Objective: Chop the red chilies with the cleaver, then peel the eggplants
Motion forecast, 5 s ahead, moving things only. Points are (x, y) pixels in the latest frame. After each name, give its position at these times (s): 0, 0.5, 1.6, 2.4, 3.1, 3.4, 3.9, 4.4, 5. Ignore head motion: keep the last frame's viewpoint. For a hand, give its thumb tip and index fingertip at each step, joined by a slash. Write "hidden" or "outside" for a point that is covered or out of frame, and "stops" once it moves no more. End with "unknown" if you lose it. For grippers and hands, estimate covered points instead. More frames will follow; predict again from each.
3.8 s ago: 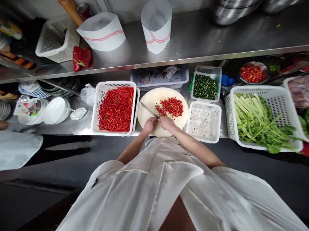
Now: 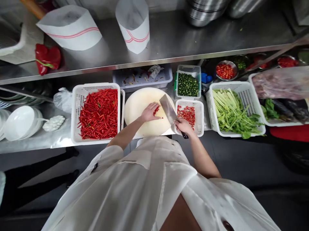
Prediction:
steel cleaver: (169, 111) (163, 111) (206, 116) (215, 126) (159, 109) (159, 109) (159, 107) stops
left hand: (161, 118)/(159, 104) (162, 106)/(160, 100) (190, 107)/(188, 106) (167, 98)/(167, 96) (114, 110)/(108, 105) (121, 101)/(114, 91) (120, 105)/(113, 96) (98, 112)/(92, 107) (95, 116)/(96, 110)
right hand: (173, 121)/(175, 125) (161, 122)/(162, 126) (206, 124)/(206, 131) (212, 134)/(211, 140) (165, 119)/(165, 118) (165, 118)/(165, 117) (165, 118)/(165, 117) stops

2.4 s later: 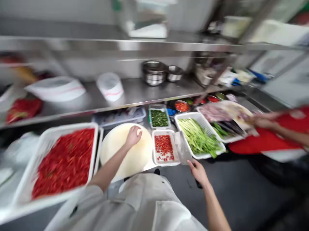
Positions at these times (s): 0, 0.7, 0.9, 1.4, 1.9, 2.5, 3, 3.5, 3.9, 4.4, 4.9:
steel cleaver: (183, 150) (136, 142) (136, 141) (136, 140) (137, 140) (139, 140) (137, 138) (137, 139) (135, 146) (138, 142) (138, 160)
handful of whole red chilies: hidden hidden hidden hidden hidden hidden hidden (58, 151) (77, 140) (127, 148) (127, 148)
left hand: (141, 131)/(141, 129) (88, 149)/(82, 145) (97, 139)/(91, 130) (95, 143)/(89, 135) (66, 154)/(61, 149) (61, 160)/(65, 152) (78, 160)/(80, 148) (67, 152)/(64, 146) (83, 140)/(82, 134) (128, 150)/(129, 142) (123, 145)/(123, 143)
right hand: (183, 158)/(185, 165) (142, 151)/(143, 150) (142, 150)/(143, 149) (142, 149)/(143, 148) (143, 149)/(144, 148) (144, 149)/(145, 148) (141, 148)/(143, 147) (141, 148)/(142, 150) (140, 156)/(144, 156) (145, 150)/(146, 151) (150, 156)/(153, 158)

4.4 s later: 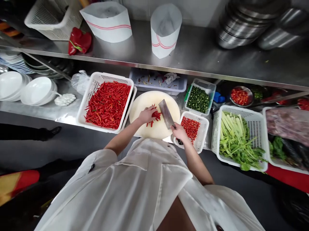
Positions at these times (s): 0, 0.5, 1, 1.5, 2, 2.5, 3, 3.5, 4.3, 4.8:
steel cleaver: (167, 115) (161, 131) (153, 133) (154, 135) (153, 133) (152, 133) (156, 119) (176, 116) (176, 114) (174, 112)
left hand: (155, 118)/(157, 111) (152, 112)/(151, 109) (158, 105)/(157, 104) (153, 117)/(154, 113) (150, 126)/(151, 124) (151, 88)/(151, 85) (147, 112)/(151, 110) (161, 119)/(158, 109) (164, 120)/(164, 112) (168, 112)/(167, 110)
right hand: (171, 126)/(170, 127) (175, 134)/(175, 136) (166, 136)/(166, 137) (167, 136)/(167, 138) (166, 134)/(166, 135) (165, 134)/(165, 135) (167, 121)/(167, 122) (181, 128)/(180, 129) (177, 128)/(178, 126) (176, 125)/(176, 123)

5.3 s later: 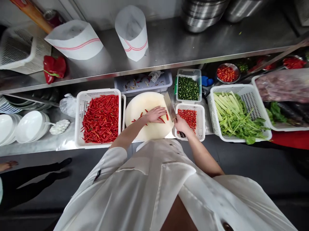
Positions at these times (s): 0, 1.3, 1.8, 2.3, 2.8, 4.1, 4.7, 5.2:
steel cleaver: (170, 108) (170, 108) (169, 108) (165, 105) (165, 104) (153, 102) (153, 102) (151, 103)
handful of whole red chilies: (154, 116) (150, 118) (149, 117) (150, 115) (152, 114) (148, 117) stops
left hand: (164, 123)/(167, 114) (160, 122)/(162, 115) (160, 119)/(160, 110) (159, 118)/(155, 110) (162, 116)/(162, 110) (160, 117)/(161, 116) (158, 118)/(159, 118) (157, 120)/(159, 118)
right hand: (175, 119)/(174, 118) (175, 120)/(174, 117) (174, 119)/(173, 118) (172, 117)/(173, 116) (174, 113)/(173, 114) (162, 110)/(163, 111) (160, 111)/(162, 112) (158, 113)/(160, 113)

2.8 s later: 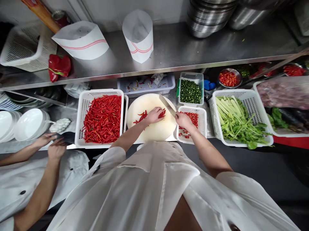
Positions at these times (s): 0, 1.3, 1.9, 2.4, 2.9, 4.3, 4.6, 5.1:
steel cleaver: (168, 106) (155, 103) (155, 103) (153, 105) (153, 106) (163, 106) stops
handful of whole red chilies: (154, 116) (150, 118) (149, 117) (149, 117) (148, 119) (150, 117) stops
left hand: (163, 117)/(164, 112) (162, 119)/(162, 118) (160, 120)/(161, 119) (158, 121)/(160, 119) (157, 121)/(158, 120) (160, 117)/(156, 108) (157, 119)/(155, 112) (162, 116)/(162, 113)
right hand: (176, 115)/(175, 116) (164, 112)/(164, 112) (162, 113)/(164, 113) (160, 114)/(162, 114) (159, 116)/(161, 116) (170, 116)/(169, 116) stops

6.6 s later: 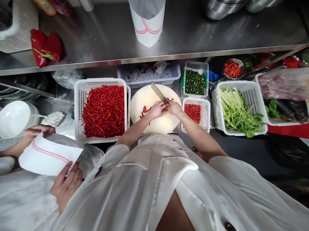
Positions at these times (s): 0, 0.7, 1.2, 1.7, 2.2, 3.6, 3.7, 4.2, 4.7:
steel cleaver: (160, 94) (157, 96) (155, 97) (155, 99) (152, 99) (156, 102) (158, 101) (163, 101) (161, 98)
handful of whole red chilies: (154, 110) (152, 112) (150, 112) (150, 113) (153, 115) (148, 115) (148, 115) (152, 111) (152, 111)
left hand: (168, 112)/(168, 106) (162, 113)/(164, 112) (160, 114)/(161, 113) (159, 114)/(160, 113) (156, 109)/(155, 107) (157, 115)/(156, 108) (158, 113)/(155, 106) (159, 112)/(156, 103) (162, 111)/(162, 108)
right hand: (167, 104)/(168, 105) (164, 106)/(167, 106) (163, 108)/(165, 107) (162, 109)/(164, 109) (160, 108)/(161, 110) (164, 112)/(162, 112) (167, 111)/(166, 112) (170, 111)/(170, 111) (169, 109)/(170, 110)

